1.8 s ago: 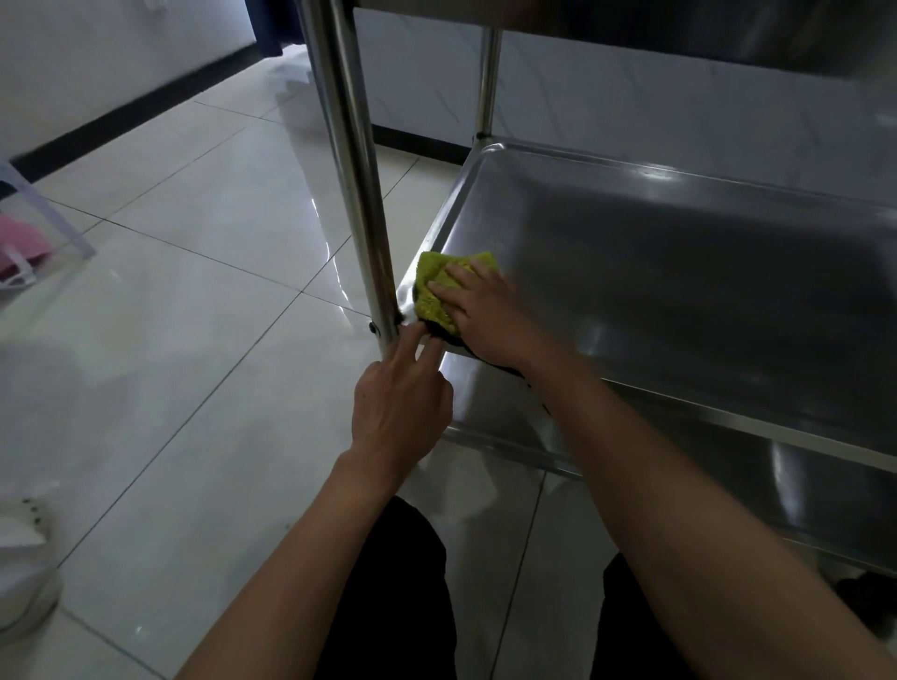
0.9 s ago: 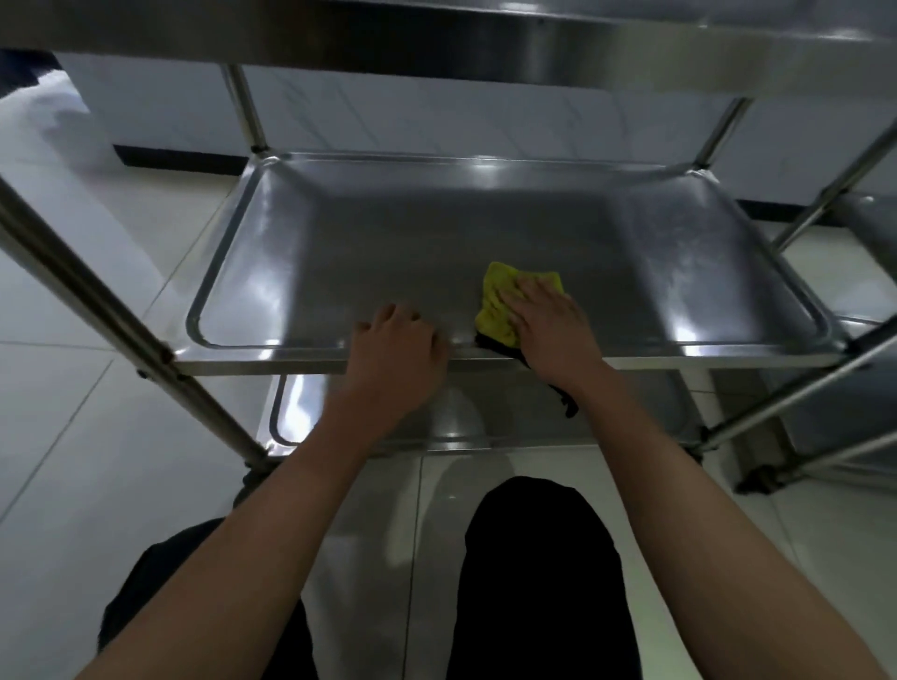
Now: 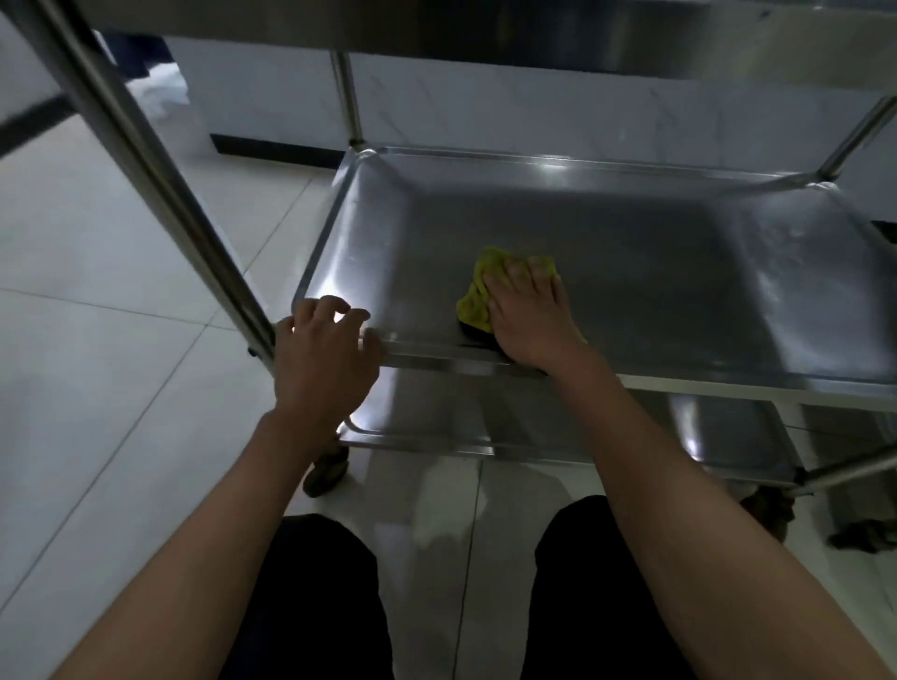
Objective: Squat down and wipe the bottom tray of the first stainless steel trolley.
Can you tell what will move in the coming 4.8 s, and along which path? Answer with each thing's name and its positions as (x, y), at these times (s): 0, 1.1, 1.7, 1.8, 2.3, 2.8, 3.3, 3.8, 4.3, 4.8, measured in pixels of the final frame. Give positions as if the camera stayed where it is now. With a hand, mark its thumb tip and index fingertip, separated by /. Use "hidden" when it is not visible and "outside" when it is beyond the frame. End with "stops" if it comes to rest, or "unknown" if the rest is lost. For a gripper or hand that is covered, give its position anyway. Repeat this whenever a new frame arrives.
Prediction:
yellow-green cleaning cloth: (502, 294) (477, 279) (648, 288) (637, 286) (480, 258) (338, 244) (447, 251) (618, 278) (610, 311) (553, 315)
left hand: (362, 333)/(359, 323) (441, 321)/(432, 328) (537, 312)/(523, 316) (537, 311)/(524, 313) (368, 300)/(368, 300) (360, 312)/(362, 299) (378, 318)/(379, 314) (592, 350)/(564, 347) (568, 377)/(549, 342) (498, 363)/(488, 319)
right hand: (496, 299)/(489, 270) (476, 287)/(461, 261) (645, 294)/(636, 271) (636, 292)/(625, 268) (472, 262)/(463, 246) (335, 244)/(321, 232) (449, 249)/(437, 232) (624, 285)/(612, 257) (607, 317)/(592, 289) (558, 322)/(538, 295)

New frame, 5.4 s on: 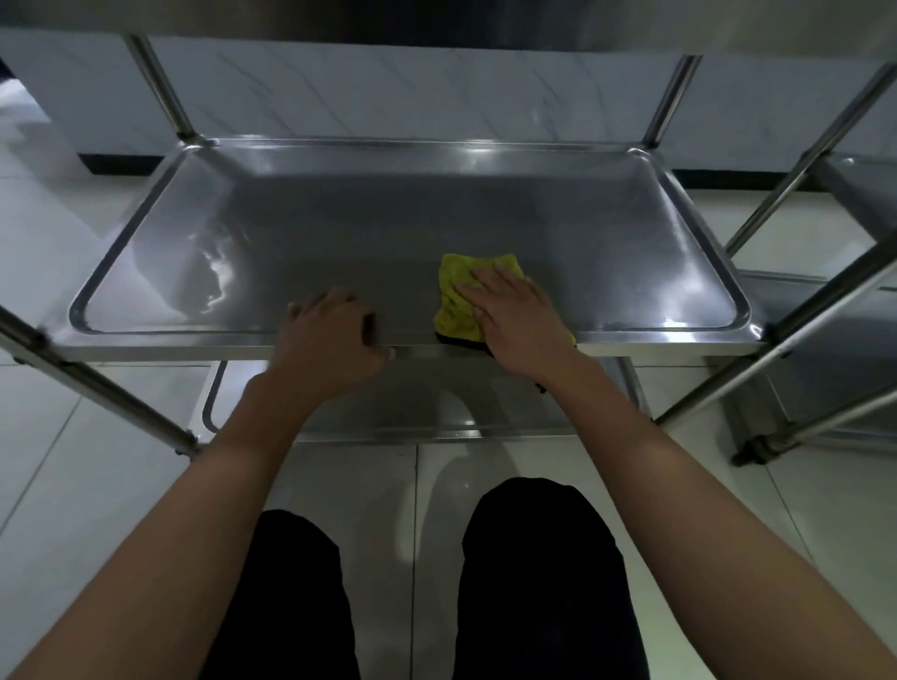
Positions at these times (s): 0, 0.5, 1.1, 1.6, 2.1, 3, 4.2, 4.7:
yellow-green cleaning cloth: (476, 297) (632, 293) (669, 288) (449, 274) (495, 268) (657, 256) (453, 232) (622, 230)
left hand: (393, 348)/(373, 329) (520, 323)/(500, 337) (526, 334)/(519, 337) (414, 317)/(406, 321) (412, 308)/(404, 306) (527, 293)/(528, 273) (414, 304)/(396, 293) (523, 285)/(511, 293)
right hand: (480, 305)/(459, 279) (638, 309)/(620, 281) (669, 303)/(654, 276) (445, 293)/(429, 256) (496, 274)/(478, 249) (655, 267)/(644, 240) (449, 238)/(438, 214) (621, 235)/(611, 217)

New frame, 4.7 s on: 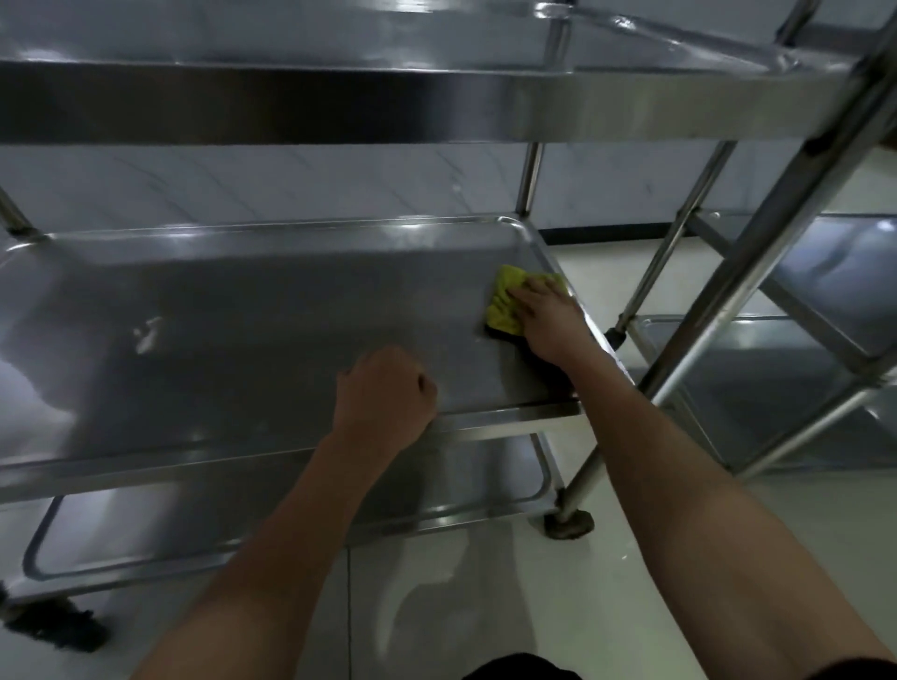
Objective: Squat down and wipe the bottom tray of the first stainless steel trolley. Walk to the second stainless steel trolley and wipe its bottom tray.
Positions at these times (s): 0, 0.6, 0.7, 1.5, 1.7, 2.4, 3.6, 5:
yellow-green cleaning cloth: (521, 301) (572, 347) (570, 360) (381, 392) (370, 395) (356, 413) hidden hidden
left hand: (419, 376)/(409, 384) (487, 439)/(441, 380) (486, 441)/(442, 380) (310, 467)/(291, 397) (287, 474)/(277, 410) (262, 485)/(266, 437) unknown
right hand: (521, 307)/(510, 289) (573, 365)/(555, 332) (570, 381)/(553, 346) (363, 415)/(367, 389) (341, 431)/(349, 399) (387, 463)/(349, 425) unknown

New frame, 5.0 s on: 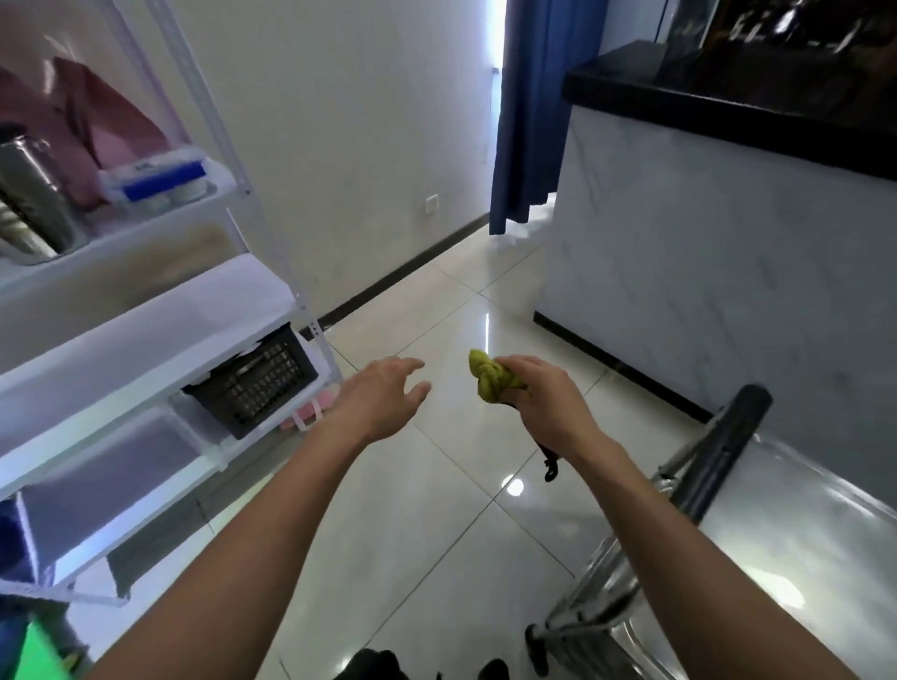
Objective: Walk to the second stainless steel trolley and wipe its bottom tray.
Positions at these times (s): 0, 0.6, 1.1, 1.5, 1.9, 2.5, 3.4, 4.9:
yellow-green cleaning cloth: (492, 377) (537, 287) (629, 269) (725, 249) (820, 252) outside outside outside
left hand: (428, 382)/(420, 360) (490, 277)/(492, 268) (595, 248)/(600, 245) (684, 235)/(690, 231) (774, 229)/(783, 230) outside outside outside
right hand: (506, 391)/(493, 364) (534, 300)/(538, 278) (623, 279)/(635, 264) (719, 259)/(729, 245) (811, 258)/(828, 251) outside outside outside

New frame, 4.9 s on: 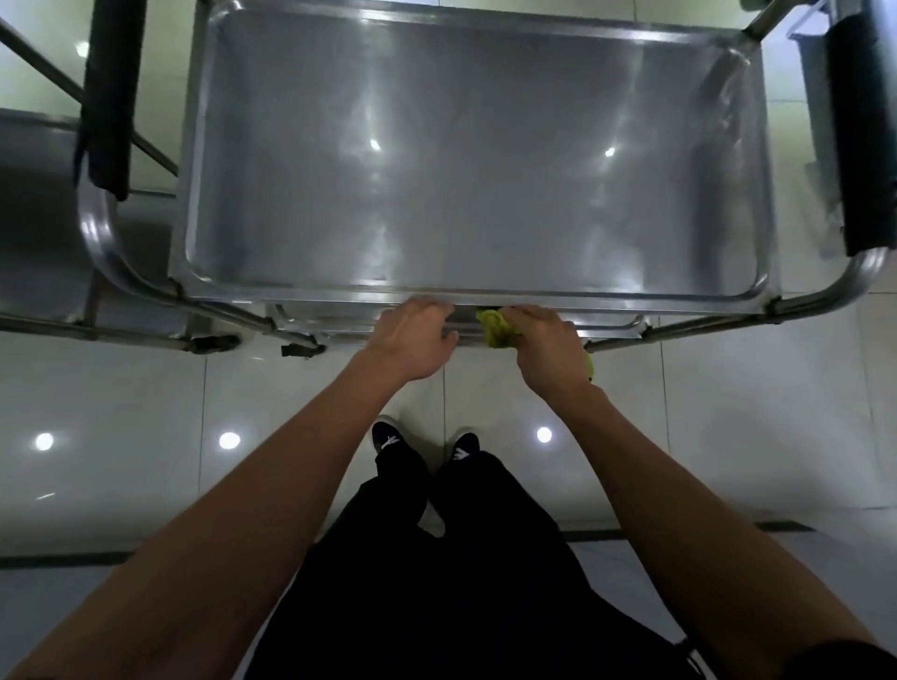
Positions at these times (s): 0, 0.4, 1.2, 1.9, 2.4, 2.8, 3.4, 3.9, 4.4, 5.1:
yellow-green cleaning cloth: (499, 328) (506, 316) (444, 307) (430, 303) (428, 301) (389, 296) (302, 285) (316, 290) (408, 288) (458, 274)
left hand: (453, 329)/(448, 310) (460, 332)/(455, 302) (405, 329)/(406, 305) (395, 304)/(397, 291) (373, 323)/(370, 314) (342, 322)/(320, 313) (299, 327)/(296, 326) (299, 337)/(293, 329) (373, 306)/(369, 300) (379, 294)/(372, 284)
right hand: (528, 341)/(505, 312) (535, 336)/(512, 300) (461, 322)/(451, 299) (421, 314)/(420, 290) (422, 308)/(418, 288) (380, 304)/(373, 282) (296, 296)/(281, 279) (312, 301)/(299, 288) (404, 295)/(396, 276) (451, 278)/(450, 257)

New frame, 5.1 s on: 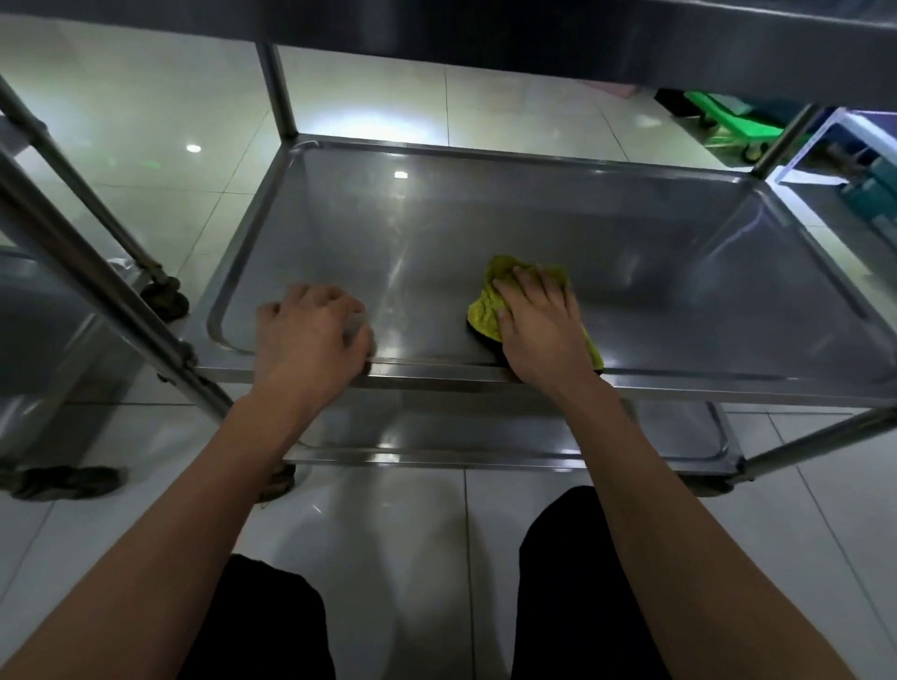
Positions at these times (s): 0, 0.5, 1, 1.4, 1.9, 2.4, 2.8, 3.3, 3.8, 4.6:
yellow-green cleaning cloth: (516, 303) (364, 273) (264, 263) (421, 267) (558, 270) (466, 247) (300, 232) (348, 240) (492, 265) (560, 339)
left hand: (365, 327)/(355, 314) (315, 335)/(295, 328) (293, 342)/(280, 328) (357, 330)/(353, 315) (468, 319)/(468, 310) (345, 306)/(331, 292) (316, 316)/(305, 295) (310, 316)/(300, 297) (485, 350)/(472, 339) (525, 386)/(499, 355)
right hand: (505, 308)/(501, 277) (355, 288)/(339, 262) (258, 271)/(239, 257) (412, 272)/(402, 254) (555, 277)/(550, 255) (460, 255)/(447, 239) (293, 242)/(273, 231) (341, 245)/(328, 236) (486, 268)/(475, 257) (562, 359)/(542, 334)

